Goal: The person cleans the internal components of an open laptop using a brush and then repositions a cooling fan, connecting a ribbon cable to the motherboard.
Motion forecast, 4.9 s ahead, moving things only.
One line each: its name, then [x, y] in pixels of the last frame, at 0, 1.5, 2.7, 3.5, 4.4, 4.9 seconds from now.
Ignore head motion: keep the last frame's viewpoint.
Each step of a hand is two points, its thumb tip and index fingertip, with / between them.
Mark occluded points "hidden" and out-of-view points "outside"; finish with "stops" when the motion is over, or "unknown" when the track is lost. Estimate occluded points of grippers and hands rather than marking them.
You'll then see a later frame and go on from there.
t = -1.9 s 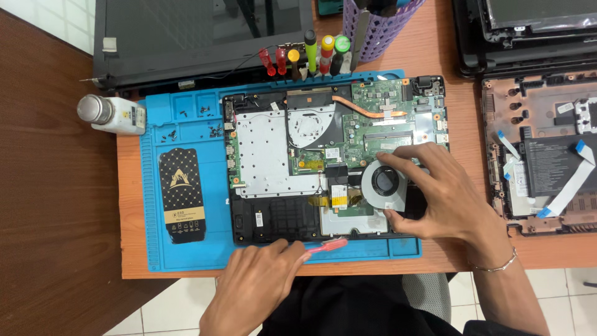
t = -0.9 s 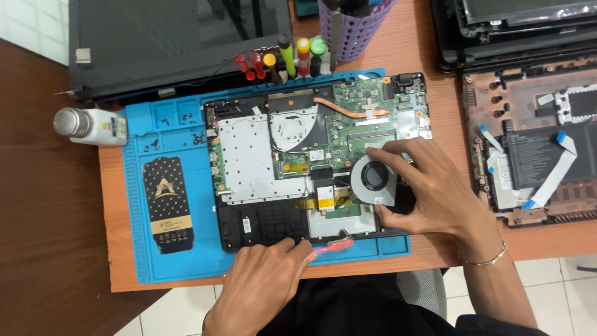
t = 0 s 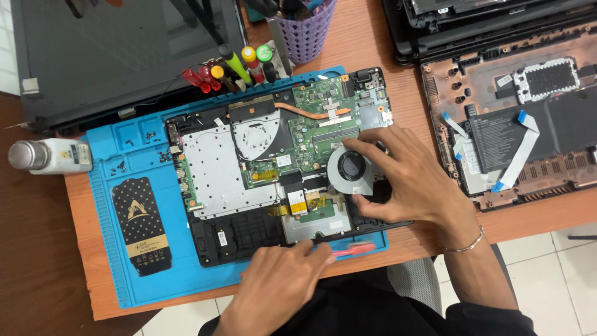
pink toothbrush: [338, 254] [350, 241] [352, 243] [243, 279] [245, 247] [236, 240]
silver laptop cooling fan: [351, 169] [353, 166] [357, 166] [340, 170] [336, 174] [336, 174]
left hand: [328, 263]/[318, 258] [340, 252]/[324, 253] [322, 259]/[326, 249] [229, 292]/[224, 301] [235, 256]/[226, 266] [228, 247]/[222, 257]
right hand: [357, 195]/[347, 141] [360, 196]/[353, 138] [362, 195]/[357, 136] [347, 196]/[333, 143] [344, 200]/[328, 147] [346, 198]/[329, 148]

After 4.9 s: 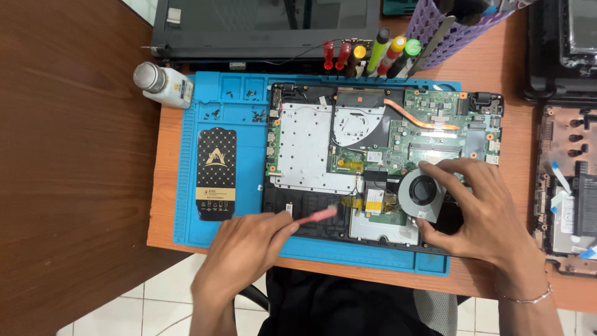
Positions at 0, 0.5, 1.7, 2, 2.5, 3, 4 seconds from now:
pink toothbrush: [303, 220] [295, 211] [308, 205] [308, 203] [279, 212] [277, 207] [273, 218]
left hand: [296, 224]/[284, 230] [286, 215]/[278, 219] [299, 210]/[282, 220] [299, 208]/[282, 216] [269, 216]/[259, 223] [267, 213]/[253, 224] [264, 224]/[250, 237]

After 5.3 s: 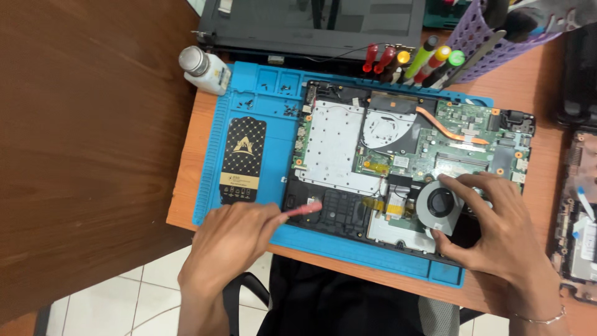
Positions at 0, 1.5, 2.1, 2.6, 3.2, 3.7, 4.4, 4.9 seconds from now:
pink toothbrush: [290, 213] [295, 202] [300, 204] [300, 205] [286, 217] [284, 229] [293, 249] [258, 242]
left hand: [282, 215]/[267, 228] [271, 218]/[270, 219] [278, 221]/[275, 229] [277, 223]/[275, 231] [280, 221]/[260, 233] [275, 234]/[252, 258] [287, 254]/[279, 254] [249, 247]/[245, 254]

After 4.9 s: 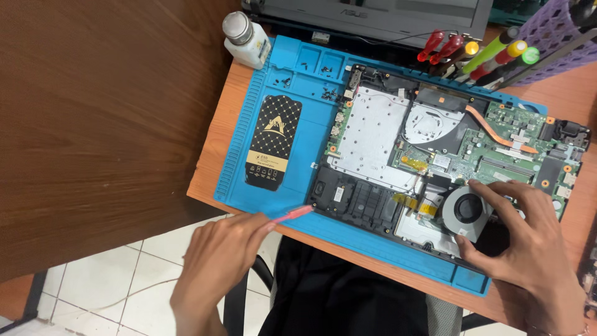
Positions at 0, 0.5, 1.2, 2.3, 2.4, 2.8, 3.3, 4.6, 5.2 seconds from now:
pink toothbrush: [280, 219] [280, 218] [284, 199] [305, 164] [312, 166] [306, 170] [320, 164] [304, 162] [321, 171]
silver laptop cooling fan: [466, 212] [467, 210] [455, 216] [427, 208] stops
left hand: [272, 223]/[265, 230] [271, 219]/[268, 228] [276, 204]/[264, 212] [286, 180]/[281, 174] [289, 178]/[285, 178] [279, 185]/[280, 179] [306, 169]/[293, 172] [294, 164]/[283, 171] [317, 172]/[296, 176]
right hand: [466, 237]/[476, 186] [466, 235]/[477, 185] [454, 243]/[468, 190] [424, 233]/[436, 178] [423, 234]/[435, 178] [423, 234]/[435, 179] [421, 234]/[435, 178] [420, 233]/[436, 180] [421, 232]/[440, 178]

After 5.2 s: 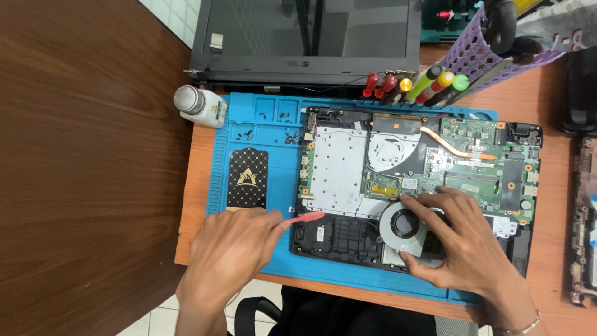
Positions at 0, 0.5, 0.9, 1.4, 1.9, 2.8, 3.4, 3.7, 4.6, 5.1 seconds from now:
pink toothbrush: [292, 220] [293, 216] [297, 202] [295, 176] [282, 190] [278, 204] [291, 206] [294, 206] [280, 202] [275, 203]
left hand: [288, 224]/[269, 232] [288, 220]/[273, 225] [289, 206]/[274, 215] [286, 182]/[274, 193] [275, 195]/[263, 207] [270, 209]/[262, 223] [281, 212]/[276, 219] [283, 211]/[277, 218] [272, 206]/[266, 212] [267, 209]/[261, 216]

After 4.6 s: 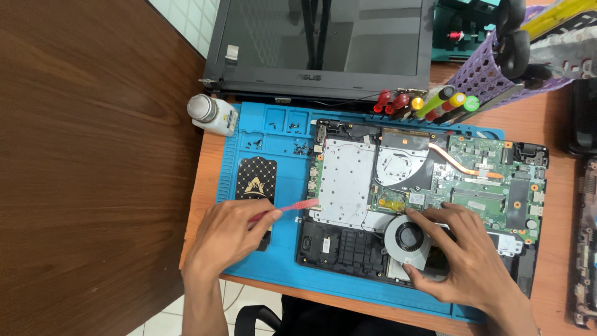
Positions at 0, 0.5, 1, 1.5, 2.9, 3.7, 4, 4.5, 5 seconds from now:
pink toothbrush: [286, 209] [282, 210] [293, 216] [282, 219] [289, 187] [288, 168] [291, 171] [289, 176] [288, 165]
left hand: [279, 213]/[273, 218] [273, 215]/[267, 222] [283, 220]/[276, 228] [275, 224]/[266, 231] [280, 194]/[269, 203] [279, 174]/[267, 185] [282, 178]/[269, 188] [282, 184]/[263, 193] [280, 173]/[264, 183]

